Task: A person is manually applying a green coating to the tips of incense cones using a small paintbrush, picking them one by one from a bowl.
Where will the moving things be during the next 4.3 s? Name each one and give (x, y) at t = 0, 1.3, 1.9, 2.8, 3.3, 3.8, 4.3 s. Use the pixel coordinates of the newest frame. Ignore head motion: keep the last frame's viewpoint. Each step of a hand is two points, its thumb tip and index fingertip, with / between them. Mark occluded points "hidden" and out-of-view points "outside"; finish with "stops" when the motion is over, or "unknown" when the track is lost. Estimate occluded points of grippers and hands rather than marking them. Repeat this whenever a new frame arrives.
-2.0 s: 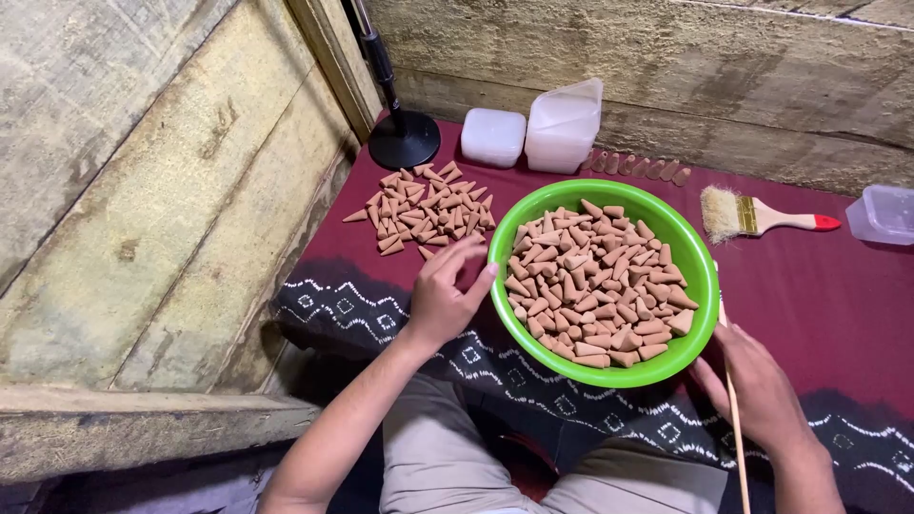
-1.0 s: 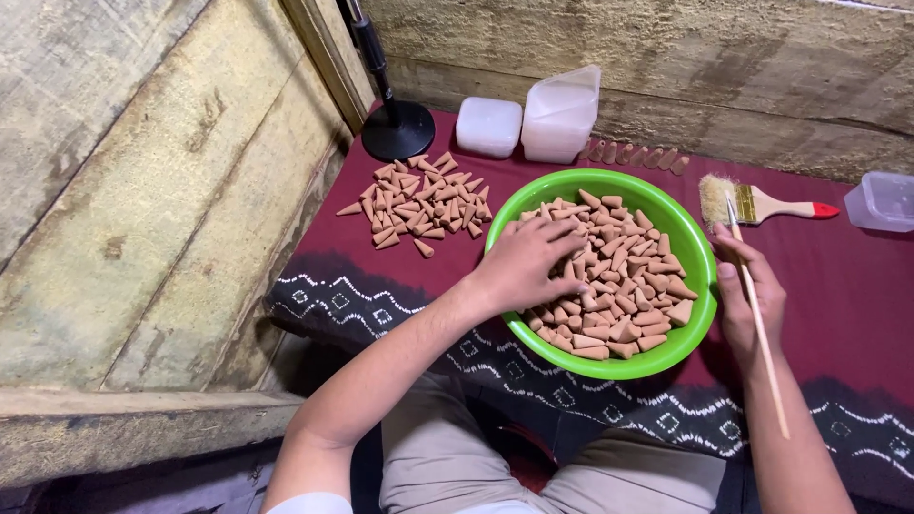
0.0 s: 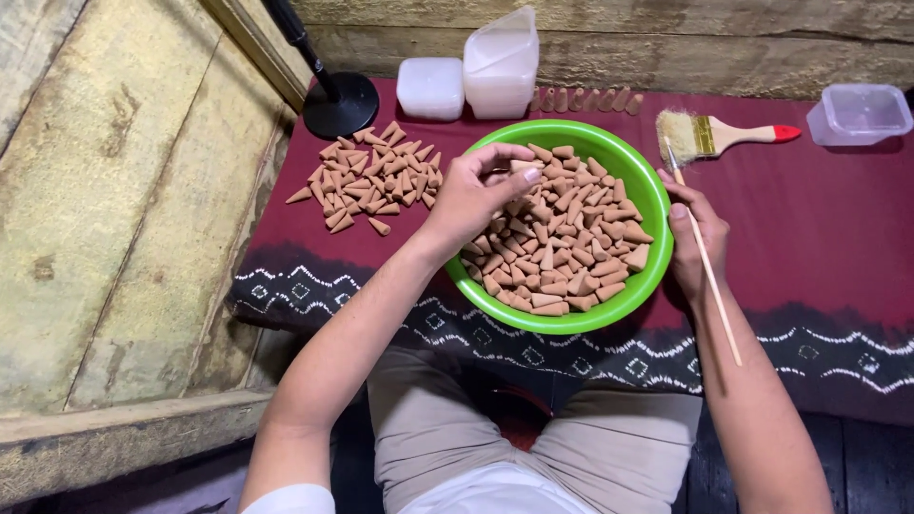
small tan incense cone: (526, 167) (554, 176) (510, 168) (497, 147) (529, 179) hidden hidden
left hand: (536, 178)/(531, 153) (549, 175)/(552, 158) (507, 157)/(512, 144) (494, 131)/(497, 122) (530, 172)/(536, 164) (497, 236)/(497, 212) (506, 234)/(505, 205)

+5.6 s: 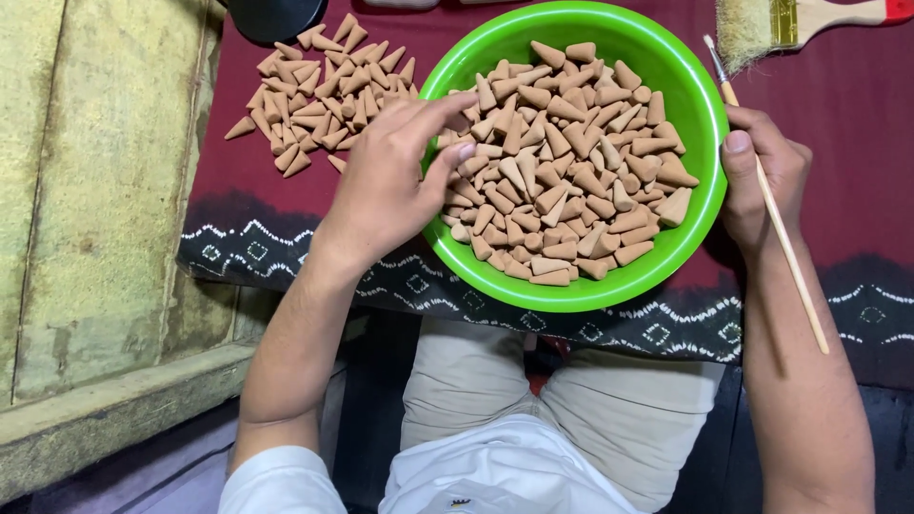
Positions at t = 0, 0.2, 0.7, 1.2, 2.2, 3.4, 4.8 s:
thin long-handled wooden paintbrush: (767, 193) (766, 193) (766, 195) (764, 196) (765, 196) (765, 196) (751, 137)
small tan incense cone: hidden hidden hidden hidden hidden (511, 116) (473, 78)
left hand: (470, 149)/(471, 95) (466, 186)/(463, 152) (447, 142)/(466, 127) (490, 192)/(478, 179) (499, 168)/(489, 168) (501, 94)/(500, 110) (457, 55)/(459, 49)
right hand: (733, 137)/(714, 113) (731, 136)/(710, 115) (734, 136)/(711, 114) (730, 138)/(709, 119) (729, 137)/(709, 117) (727, 136)/(707, 114) (743, 122)/(773, 69)

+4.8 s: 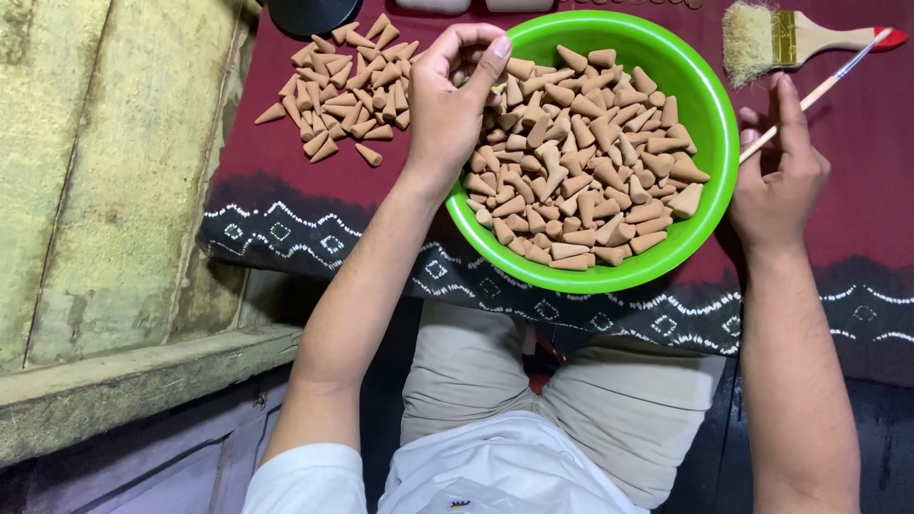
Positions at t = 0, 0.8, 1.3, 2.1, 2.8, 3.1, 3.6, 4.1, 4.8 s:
thin long-handled wooden paintbrush: (761, 140) (758, 155) (843, 174) (756, 148) (795, 175) (768, 187) (819, 180) outside (789, 12)
small tan incense cone: (517, 67) (514, 65) (515, 68) (513, 68) (506, 76) (497, 58) (518, 59) (570, 4) (578, 8)
left hand: (505, 44)/(506, 40) (505, 45)/(494, 35) (503, 49)/(498, 32) (504, 43)/(499, 32) (502, 43)/(499, 28) (496, 52)/(496, 29) (529, 70)/(525, 39) (566, 5)/outside (578, 3)/outside
right hand: (753, 127)/(784, 77) (765, 121)/(798, 77) (789, 119)/(804, 80) (795, 113)/(790, 76) (807, 115)/(825, 62) (775, 115)/(780, 76) (807, 113)/(832, 65) (762, 1)/outside outside/(679, 1)

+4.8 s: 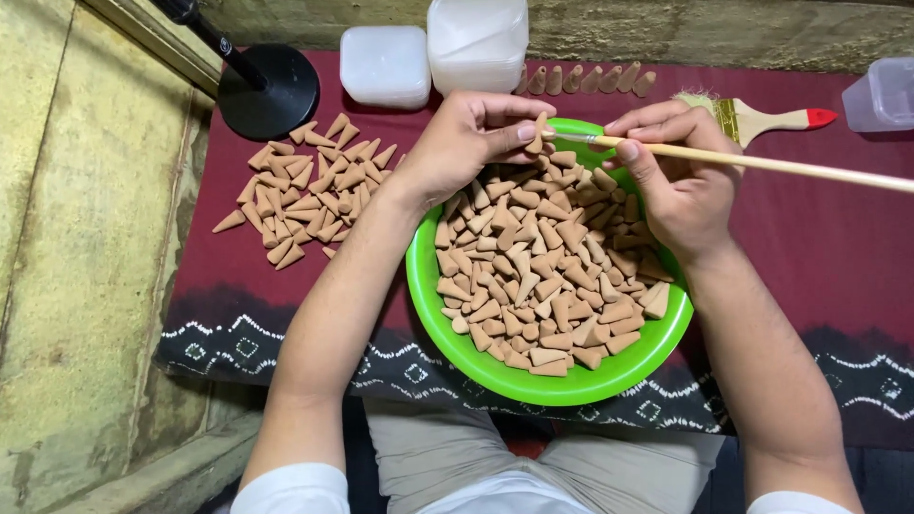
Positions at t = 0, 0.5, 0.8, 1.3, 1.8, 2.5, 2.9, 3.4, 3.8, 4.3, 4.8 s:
thin long-handled wooden paintbrush: (743, 161) (725, 212) (728, 199) (728, 216) (728, 206) (734, 174) (729, 188) (737, 149) (734, 152) (733, 187) (735, 187)
small tan incense cone: (538, 134) (538, 143) (540, 141) (539, 144) (535, 141) (535, 147) (537, 152) (538, 158) (538, 156) (540, 147) (540, 147)
left hand: (539, 132)/(554, 108) (535, 140)/(547, 115) (537, 142)/(549, 118) (541, 143)/(546, 117) (542, 141)/(546, 121) (541, 135)/(546, 130) (544, 147)/(538, 136) (547, 150)/(537, 144) (548, 145)/(539, 140) (539, 146)/(556, 124) (541, 145)/(555, 126)
right hand: (623, 138)/(637, 140) (605, 166)/(597, 152) (634, 163)/(618, 159) (606, 174)/(594, 153) (622, 171)/(603, 147) (634, 168)/(610, 164) (629, 172)/(609, 152) (638, 165)/(614, 172) (626, 169)/(605, 171) (621, 157)/(617, 149) (628, 166)/(621, 165)

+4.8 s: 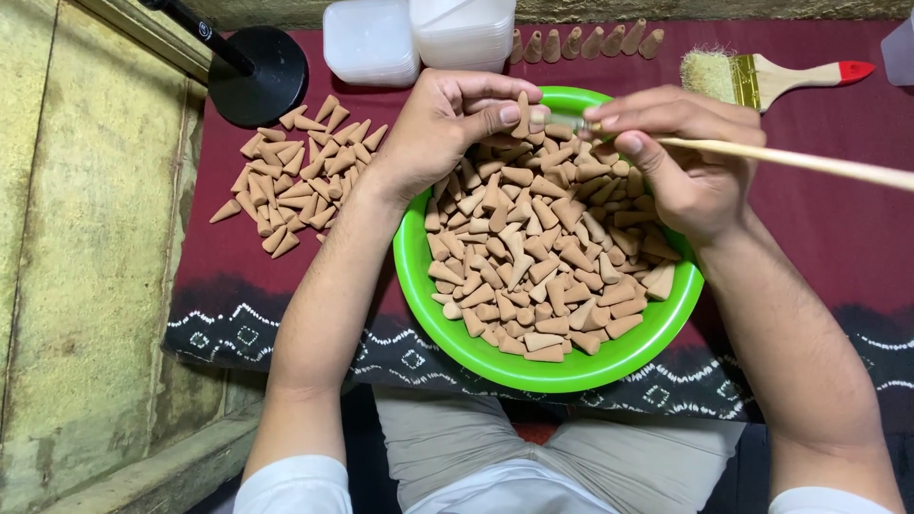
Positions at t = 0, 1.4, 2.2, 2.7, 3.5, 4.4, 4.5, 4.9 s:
thin long-handled wooden paintbrush: (735, 148) (737, 132) (738, 128) (736, 128) (734, 124) (744, 126) (746, 134) (797, 90)
small tan incense cone: (523, 116) (520, 117) (520, 120) (523, 125) (523, 124) (525, 139) (523, 137) (522, 131)
left hand: (523, 113)/(538, 91) (533, 127)/(528, 108) (532, 131)/(527, 113) (534, 142)/(534, 115) (532, 134)/(533, 111) (535, 137)/(524, 120) (533, 137)/(525, 121) (536, 134)/(527, 108)
right hand: (615, 131)/(609, 131) (611, 153)/(603, 154) (630, 141)/(618, 145) (615, 139)/(599, 146) (622, 138)/(609, 145) (623, 132)/(609, 144) (613, 141)/(601, 144) (614, 141)/(597, 158)

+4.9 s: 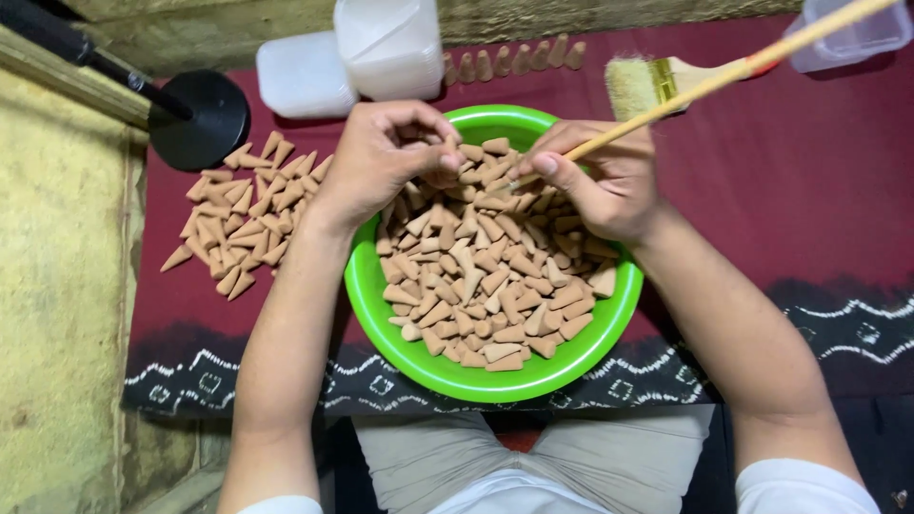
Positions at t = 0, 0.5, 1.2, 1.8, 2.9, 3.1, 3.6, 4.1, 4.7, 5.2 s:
thin long-handled wooden paintbrush: (685, 97) (726, 160) (658, 144) (671, 85) (656, 103) (642, 137) (653, 97) (654, 122) (668, 111) (659, 102)
small tan incense cone: (453, 154) (473, 134) (473, 131) (470, 129) (469, 127) (470, 128) (476, 133) (473, 134) (475, 143) (477, 145)
left hand: (465, 156)/(455, 132) (480, 126)/(489, 107) (462, 109)/(483, 86) (469, 122)/(496, 109) (470, 118)/(494, 104) (472, 121)/(497, 106) (481, 129)/(488, 113) (483, 138)/(479, 129) (486, 143)/(477, 136) (485, 142)/(480, 137)
right hand: (536, 156)/(524, 173) (556, 111)/(535, 117) (551, 113)/(534, 114) (540, 128)/(525, 143) (563, 124)/(546, 140) (558, 121)/(540, 123) (569, 126)/(548, 152) (599, 127)/(572, 135) (606, 122)/(578, 149) (591, 127)/(566, 157)

